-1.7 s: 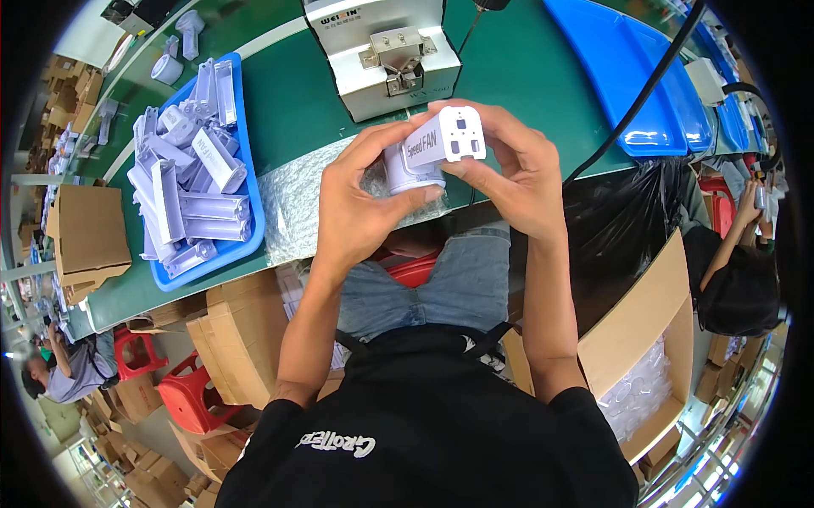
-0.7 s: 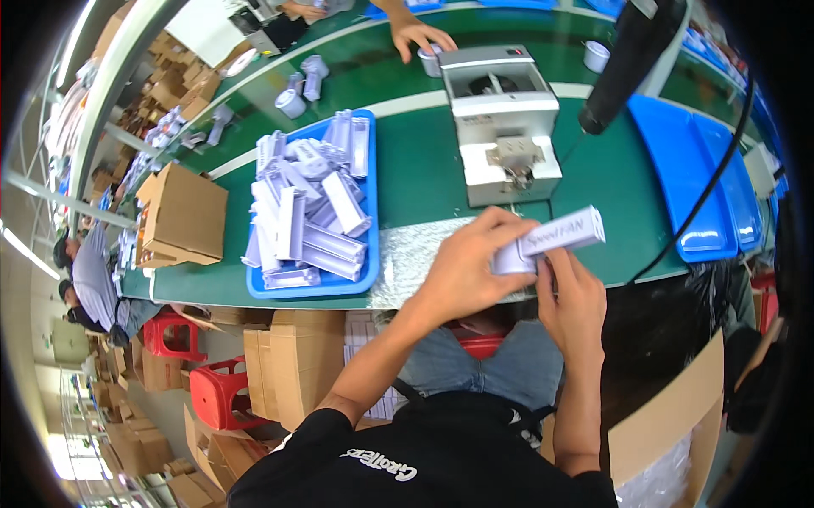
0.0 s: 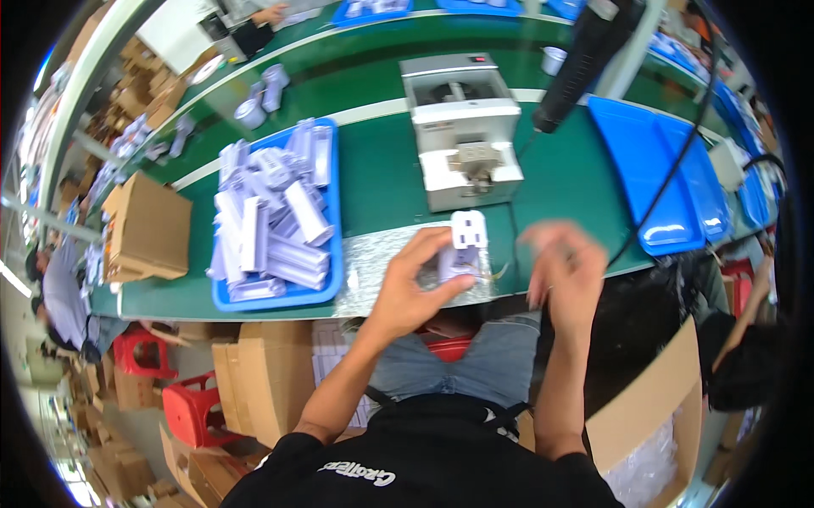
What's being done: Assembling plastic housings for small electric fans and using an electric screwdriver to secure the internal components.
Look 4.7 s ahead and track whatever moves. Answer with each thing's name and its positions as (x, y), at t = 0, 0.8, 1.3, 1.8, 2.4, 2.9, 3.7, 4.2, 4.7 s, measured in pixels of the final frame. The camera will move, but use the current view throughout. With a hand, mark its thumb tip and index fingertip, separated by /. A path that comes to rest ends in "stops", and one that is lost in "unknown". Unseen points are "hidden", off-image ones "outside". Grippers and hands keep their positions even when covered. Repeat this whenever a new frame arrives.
black electric screwdriver: (585, 61) (635, 126) (489, 93) (534, 131) (546, 196) (539, 182) (480, 110) (527, 152) (546, 211)
left hand: (471, 283)/(464, 238) (485, 266)/(467, 239) (464, 291)/(459, 239) (466, 289)/(456, 234) stops
right hand: (536, 249)/(531, 248) (678, 116)/(600, 55) outside (619, 19)/outside (703, 125)/(558, 25) (725, 125)/(551, 8) outside (620, 44)/(552, 10) (648, 113)/(531, 65)

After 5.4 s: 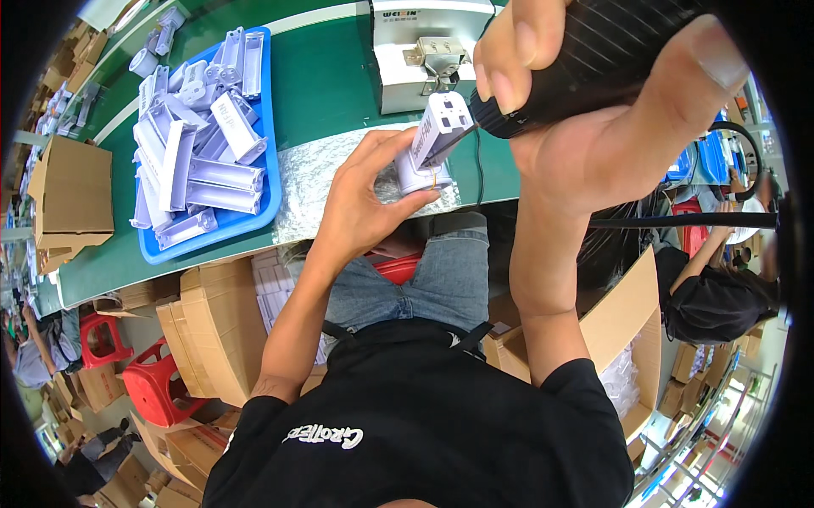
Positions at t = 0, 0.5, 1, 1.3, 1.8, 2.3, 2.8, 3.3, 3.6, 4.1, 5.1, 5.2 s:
white Speed FAN housing with round base: (431, 144) (428, 148) (422, 150) (423, 147) (425, 142) (425, 140) (422, 143) (434, 149) (305, 20) (238, 4) (209, 9) (209, 9)
black electric screwdriver: (598, 57) (661, 87) outside outside (652, 90) (525, 50) (483, 54) (695, 143) (646, 73) (643, 82) stops
white plastic handle half-shell: (175, 166) (175, 166) (175, 166) (175, 166) (175, 166) (175, 166) (175, 166) (175, 166) (175, 166) (175, 166) (128, 219) (97, 178)

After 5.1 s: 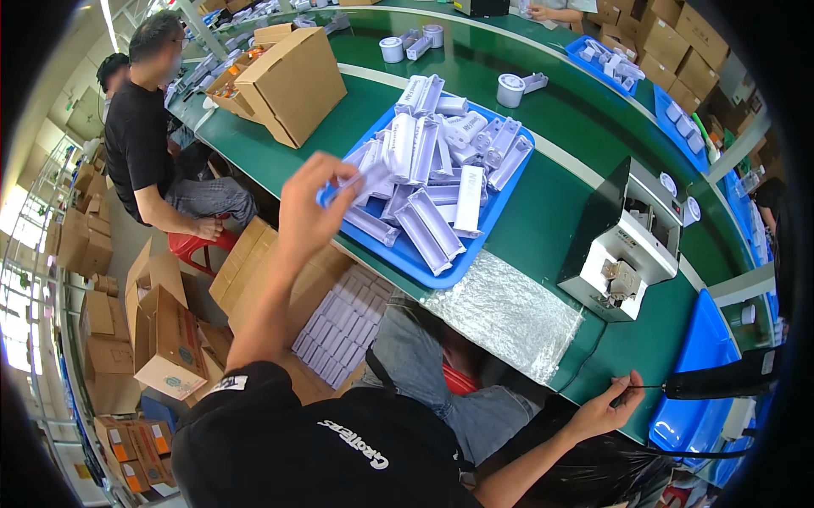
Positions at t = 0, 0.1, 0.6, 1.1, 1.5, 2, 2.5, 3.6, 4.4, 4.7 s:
black electric screwdriver: (719, 378) (721, 374) (722, 372) (721, 368) (742, 287) stops
white plastic handle half-shell: (356, 182) (360, 123) (428, 99) (441, 101) stops
left hand: (355, 183)/(354, 170) (354, 133)/(355, 123) (428, 94)/(421, 91) (421, 73)/(415, 63) (493, 345)/(484, 335) (494, 377)/(488, 365) (498, 366)/(504, 358) (556, 232)/(556, 224) (561, 253)/(565, 241) (551, 259)/(558, 248)
right hand: (628, 379)/(631, 374) (628, 378)/(632, 372) (625, 378)/(630, 372) (621, 374)/(631, 365) (546, 345)/(556, 332) (551, 346)/(553, 339) (557, 351)/(560, 345) (553, 337)/(553, 335) (545, 337)/(546, 335) (541, 338)/(544, 335)

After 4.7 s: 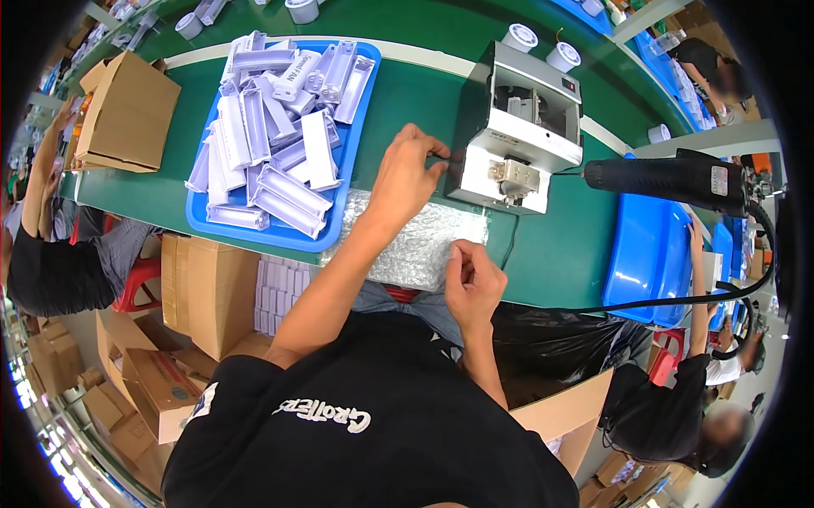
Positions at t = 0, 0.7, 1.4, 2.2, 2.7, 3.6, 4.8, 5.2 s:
open cardboard box of clear plastic parts: (562, 417) (562, 417) (562, 417) (562, 417) (526, 455) (518, 447) stops
left hand: (439, 167)/(443, 154) (491, 89)/(493, 81) (449, 98)/(452, 98) (401, 169)/(400, 174) (405, 170)/(395, 190) (407, 172)/(392, 201) (400, 178)/(385, 210) (406, 178)/(388, 207)
right hand: (453, 251)/(455, 248) (449, 252)/(451, 248) (458, 252)/(459, 251) (540, 382)/(549, 343) (544, 423)/(534, 438) (586, 413)/(595, 408) (575, 418)/(583, 412) (573, 442)/(586, 436)

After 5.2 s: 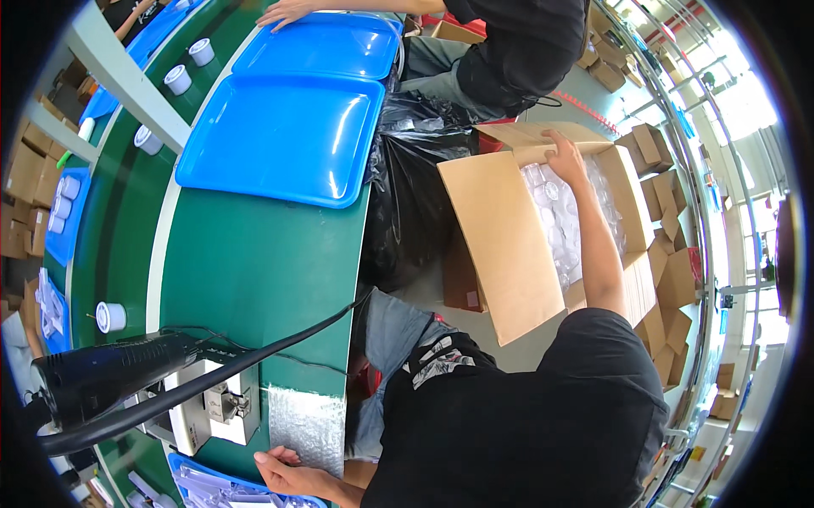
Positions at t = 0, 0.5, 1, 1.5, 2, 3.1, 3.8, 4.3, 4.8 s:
open cardboard box of clear plastic parts: (553, 222) (551, 228) (545, 228) (548, 237) (537, 229) stops
right hand: (551, 155)/(546, 135) (623, 250)/(630, 254) (609, 272)/(603, 278) (625, 265)/(630, 264) (600, 254)/(604, 242) (587, 229)/(609, 222) (580, 193)/(578, 188) (583, 199)/(591, 196) (606, 187)/(611, 188)

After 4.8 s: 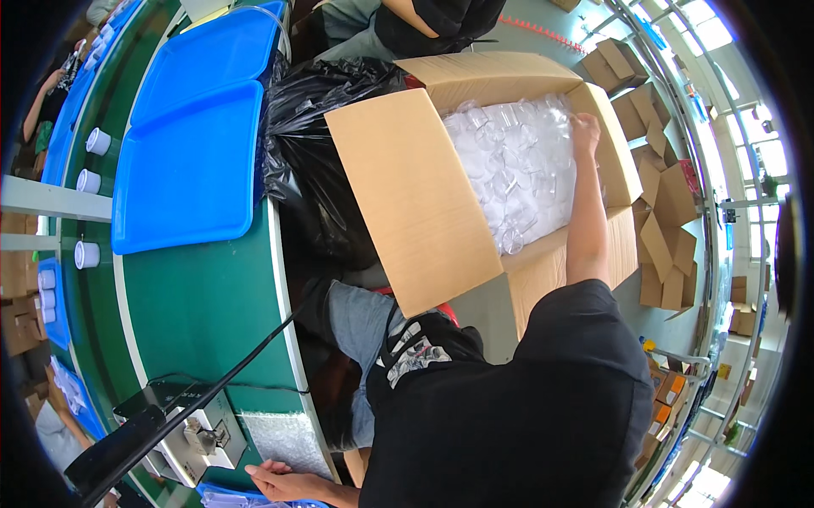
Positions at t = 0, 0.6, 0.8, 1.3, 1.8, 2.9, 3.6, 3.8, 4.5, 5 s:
thin translucent plastic sheet: (555, 146) (547, 142) (550, 137) (541, 129) (570, 172) (558, 151) (567, 144) (570, 131) (563, 122) (585, 195)
right hand: (570, 117)/(577, 116) (563, 124)/(563, 119) (565, 114)/(563, 110) (546, 102)/(549, 97) (589, 163)/(592, 167) (576, 139)/(574, 130) (581, 119)/(585, 115) (580, 107)/(584, 105) (576, 102)/(579, 101) (583, 184)/(597, 180)

